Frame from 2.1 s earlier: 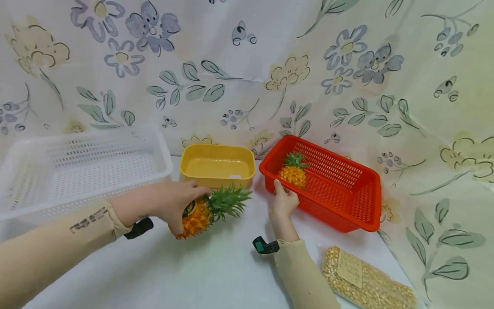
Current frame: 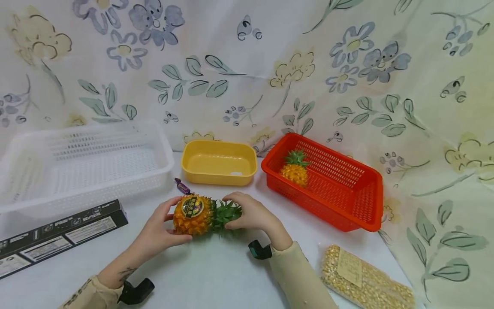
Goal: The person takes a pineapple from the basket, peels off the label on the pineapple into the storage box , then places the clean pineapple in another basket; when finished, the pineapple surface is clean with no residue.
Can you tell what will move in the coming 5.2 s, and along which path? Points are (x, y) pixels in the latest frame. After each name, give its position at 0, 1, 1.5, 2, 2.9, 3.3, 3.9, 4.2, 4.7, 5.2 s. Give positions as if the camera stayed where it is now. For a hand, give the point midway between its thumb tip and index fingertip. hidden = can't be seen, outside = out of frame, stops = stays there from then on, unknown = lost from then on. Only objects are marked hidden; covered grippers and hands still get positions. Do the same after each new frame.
pineapple: (200, 215) (216, 197) stops
round sticker label: (192, 206) (209, 185) (212, 181) (211, 181) (211, 182) (210, 180) (217, 176) (232, 148) (235, 145) (236, 171)
left hand: (185, 216) (203, 195) stops
right hand: (222, 214) (237, 198) (240, 197) (238, 176) (212, 177) (211, 173) (222, 177) (236, 153) (239, 150) (235, 155)

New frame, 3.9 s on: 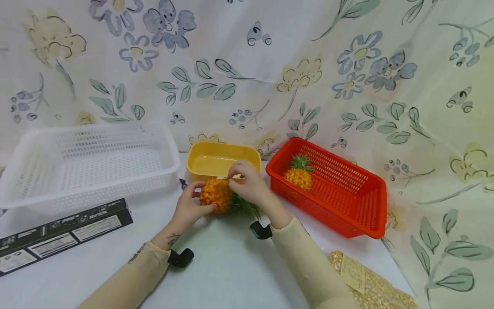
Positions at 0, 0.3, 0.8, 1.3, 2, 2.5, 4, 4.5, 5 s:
pineapple: (222, 197) (224, 196) (224, 197) (223, 197) (221, 195) (220, 196) (221, 232) (228, 233) (228, 232)
round sticker label: (225, 178) (240, 150) (241, 148) (242, 173) stops
left hand: (210, 196) (210, 196) (209, 196) (210, 196) (210, 196) (206, 190) (150, 174) stops
right hand: (229, 178) (243, 155) (245, 152) (241, 157) (216, 191) (210, 196) (218, 239) (230, 237) (227, 224)

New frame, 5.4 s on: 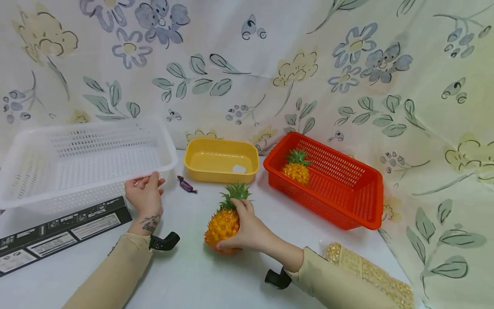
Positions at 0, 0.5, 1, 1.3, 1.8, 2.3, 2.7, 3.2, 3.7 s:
pineapple: (225, 227) (227, 227) (228, 226) (232, 218) (287, 159) (345, 158) (346, 176) (341, 185) (334, 189)
right hand: (222, 221) (223, 223) (225, 225) (231, 218) (288, 158) (344, 154) (345, 172) (340, 176) unknown

